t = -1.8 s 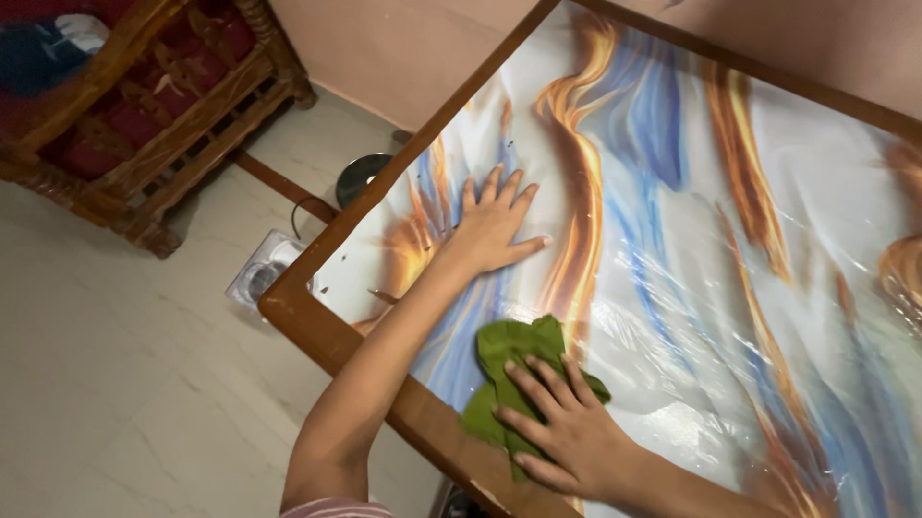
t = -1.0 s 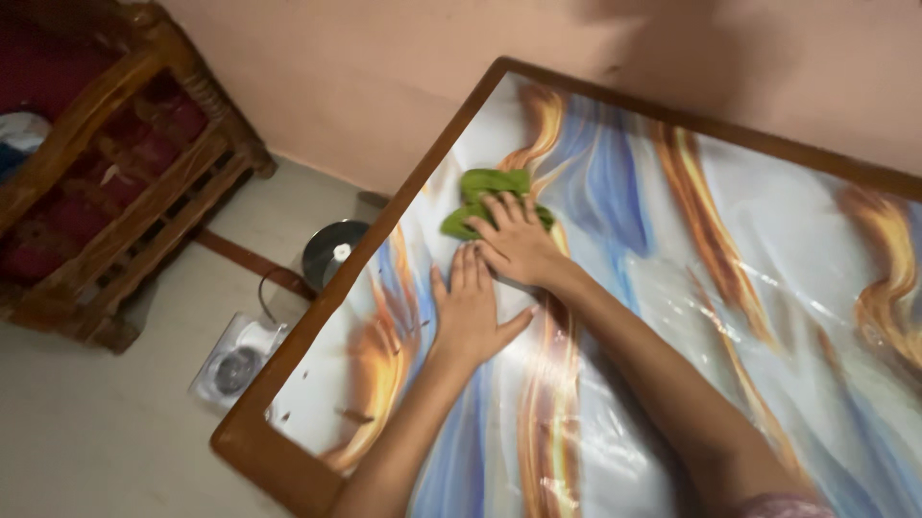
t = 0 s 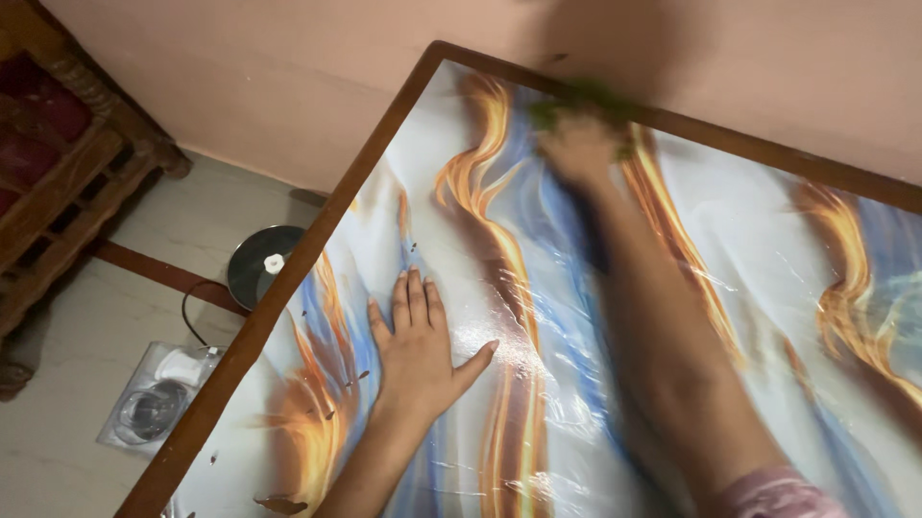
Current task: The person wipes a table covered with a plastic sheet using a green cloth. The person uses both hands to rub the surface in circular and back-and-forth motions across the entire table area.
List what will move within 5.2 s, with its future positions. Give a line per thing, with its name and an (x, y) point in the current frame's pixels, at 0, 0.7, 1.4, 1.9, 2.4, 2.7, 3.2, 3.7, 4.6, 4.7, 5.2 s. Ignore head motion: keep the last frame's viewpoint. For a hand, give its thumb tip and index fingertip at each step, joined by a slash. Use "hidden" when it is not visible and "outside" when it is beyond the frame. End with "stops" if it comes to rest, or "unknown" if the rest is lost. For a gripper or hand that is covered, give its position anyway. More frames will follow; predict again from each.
green cloth: (582, 112) (807, 168) outside (832, 428) outside outside outside outside outside outside outside
left hand: (492, 344)/(425, 281) (489, 351)/(425, 278) (481, 344)/(417, 275) (484, 345)/(421, 274) (475, 332)/(420, 268) (534, 378)/(514, 306) outside outside outside outside outside
right hand: (536, 132)/(558, 103) (752, 182)/(783, 156) outside (772, 475)/(786, 419) outside outside outside outside outside outside outside

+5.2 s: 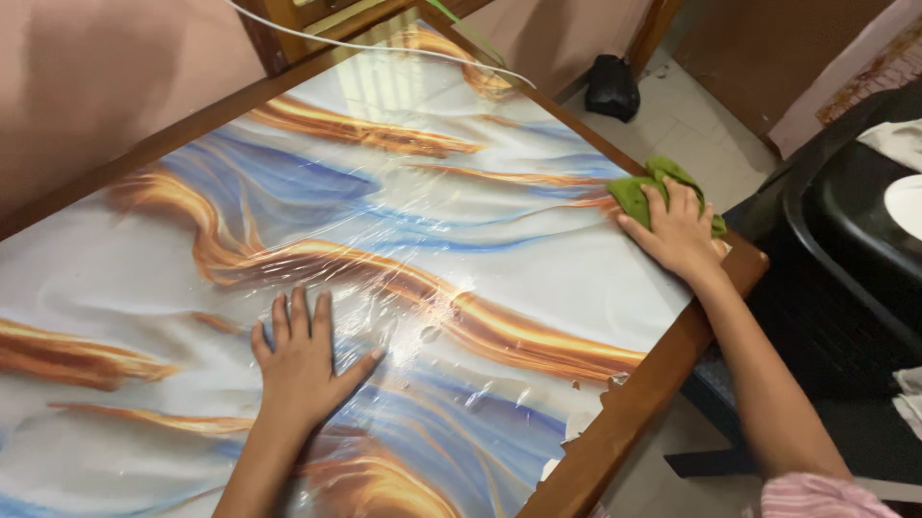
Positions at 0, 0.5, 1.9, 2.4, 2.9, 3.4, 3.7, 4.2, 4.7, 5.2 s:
green cloth: (663, 200) (404, 298) (441, 80) (252, 142) (446, 57) (367, 265) (415, 197) (293, 219) (340, 62) (477, 76)
left hand: (379, 352)/(323, 290) (370, 325)/(317, 274) (319, 310)/(256, 269) (322, 311)/(257, 271) (324, 313)/(261, 272) (321, 316)/(259, 274) (321, 320)/(258, 277) (321, 314)/(258, 273) stops
right hand: (621, 221)/(646, 186) (422, 367)/(392, 322) (397, 89)/(433, 62) (240, 199)/(238, 160) (409, 87)/(430, 61) (381, 337)/(349, 296) (401, 249)/(410, 212) (309, 291)/(295, 249) (304, 91)/(325, 70) (453, 112)/(466, 86)

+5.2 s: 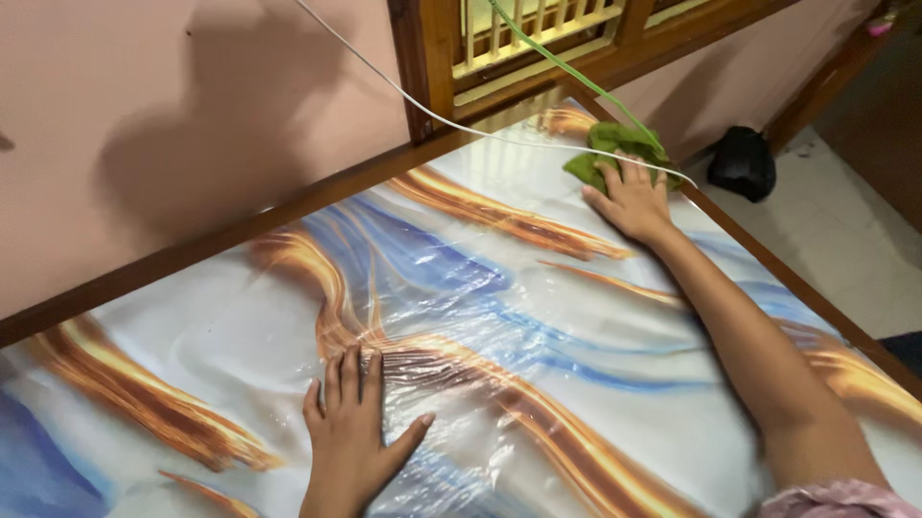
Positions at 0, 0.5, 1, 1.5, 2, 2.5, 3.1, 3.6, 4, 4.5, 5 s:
green cloth: (618, 157) (774, 284) (777, 480) (886, 399) (799, 489) (776, 477) (607, 471) outside (473, 396) outside (542, 273)
left hand: (428, 417)/(372, 355) (427, 419)/(371, 355) (421, 417)/(367, 353) (417, 417)/(367, 356) (411, 415)/(365, 357) (404, 416)/(358, 359) (351, 511)/(328, 442) outside/(322, 471) outside/(260, 461) (246, 515)/(183, 456) (249, 509)/(168, 457)
right hand: (585, 192)/(601, 164) (731, 320)/(750, 280) outside/(752, 480) (810, 411)/(848, 373) outside/(783, 497) outside/(756, 478) outside/(588, 463) outside (467, 461)/(467, 402) outside (512, 305)/(524, 260)

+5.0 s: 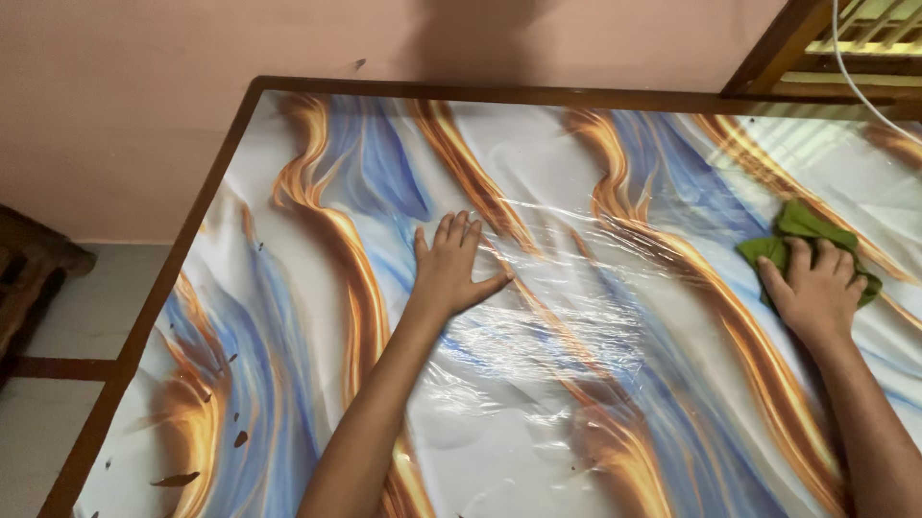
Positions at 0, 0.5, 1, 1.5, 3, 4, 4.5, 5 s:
green cloth: (807, 253) (555, 251) (570, 136) (564, 114) (681, 280) (588, 374) (719, 451) outside
left hand: (511, 279)/(474, 220) (506, 274)/(475, 220) (508, 273)/(475, 218) (507, 274)/(472, 217) (511, 270)/(474, 214) (506, 263)/(473, 214) stops
right hand: (758, 266)/(790, 237) (532, 297)/(534, 256) (526, 153)/(551, 128) (531, 138)/(548, 119) (662, 317)/(672, 278) (583, 444)/(577, 390) outside/(693, 448) outside

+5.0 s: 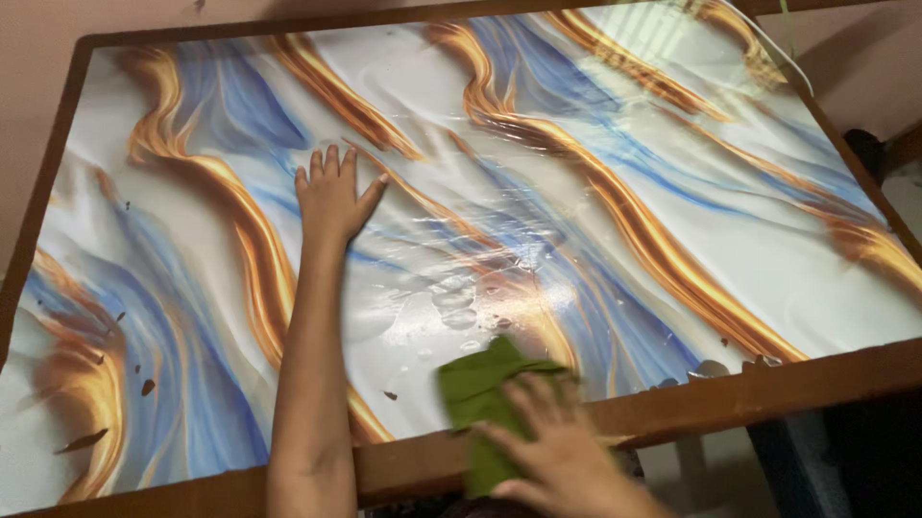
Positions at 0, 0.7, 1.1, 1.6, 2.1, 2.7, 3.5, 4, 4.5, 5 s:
green cloth: (503, 409) (595, 358) (607, 323) (844, 286) (539, 357) (731, 323) (727, 306) (695, 264) (469, 326) (661, 140)
left hand: (387, 179)/(349, 148) (383, 196)/(350, 164) (379, 199)/(346, 167) (376, 200)/(345, 169) (374, 201)/(342, 169) (372, 203)/(341, 171) (383, 203)/(349, 170) (391, 205)/(355, 171) (397, 209)/(354, 172) (400, 215)/(356, 174)
right hand: (497, 491)/(483, 418) (664, 352)/(688, 311) (541, 380)/(556, 320) (766, 270)/(811, 258) (495, 437)/(503, 366) (672, 338)/(703, 306) (672, 328)/(699, 296) (646, 288)/(664, 253) (465, 407)/(442, 363) (615, 153)/(640, 130)

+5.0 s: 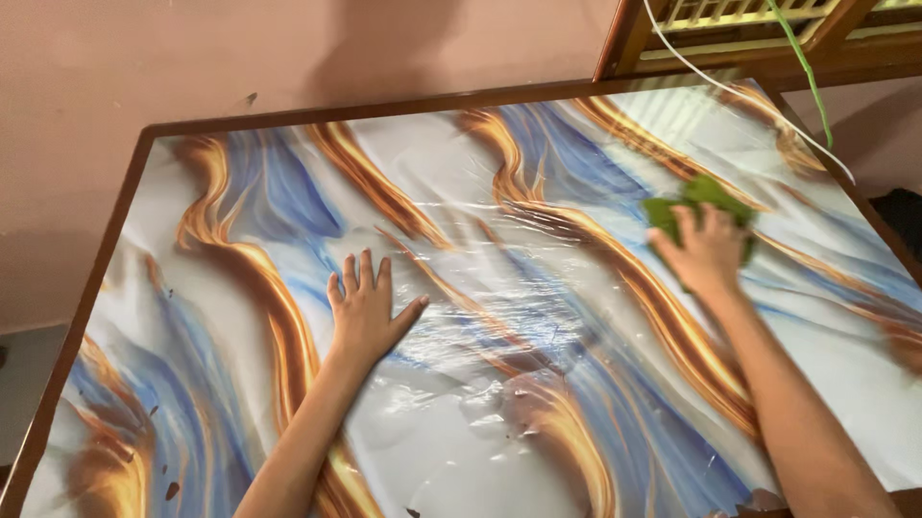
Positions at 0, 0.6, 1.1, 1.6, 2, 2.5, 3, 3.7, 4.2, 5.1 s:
green cloth: (699, 222) (488, 375) (768, 210) (429, 211) (585, 136) (504, 102) (503, 98) (687, 187) (716, 209) (691, 118)
left hand: (425, 302)/(382, 258) (431, 305)/(393, 258) (437, 299)/(402, 249) (438, 298)/(400, 243) (435, 297)/(395, 242) (438, 296)/(401, 239) (438, 295)/(399, 239) (434, 297)/(400, 240) (428, 298)/(394, 241) (595, 275)/(573, 213)
right hand: (649, 235)/(675, 211) (501, 447)/(474, 393) (714, 200)/(756, 194) (402, 268)/(400, 229) (543, 159)/(576, 128) (467, 131)/(491, 110) (471, 114)/(492, 84) (648, 223)/(666, 200) (680, 241)/(694, 211) (654, 121)/(682, 103)

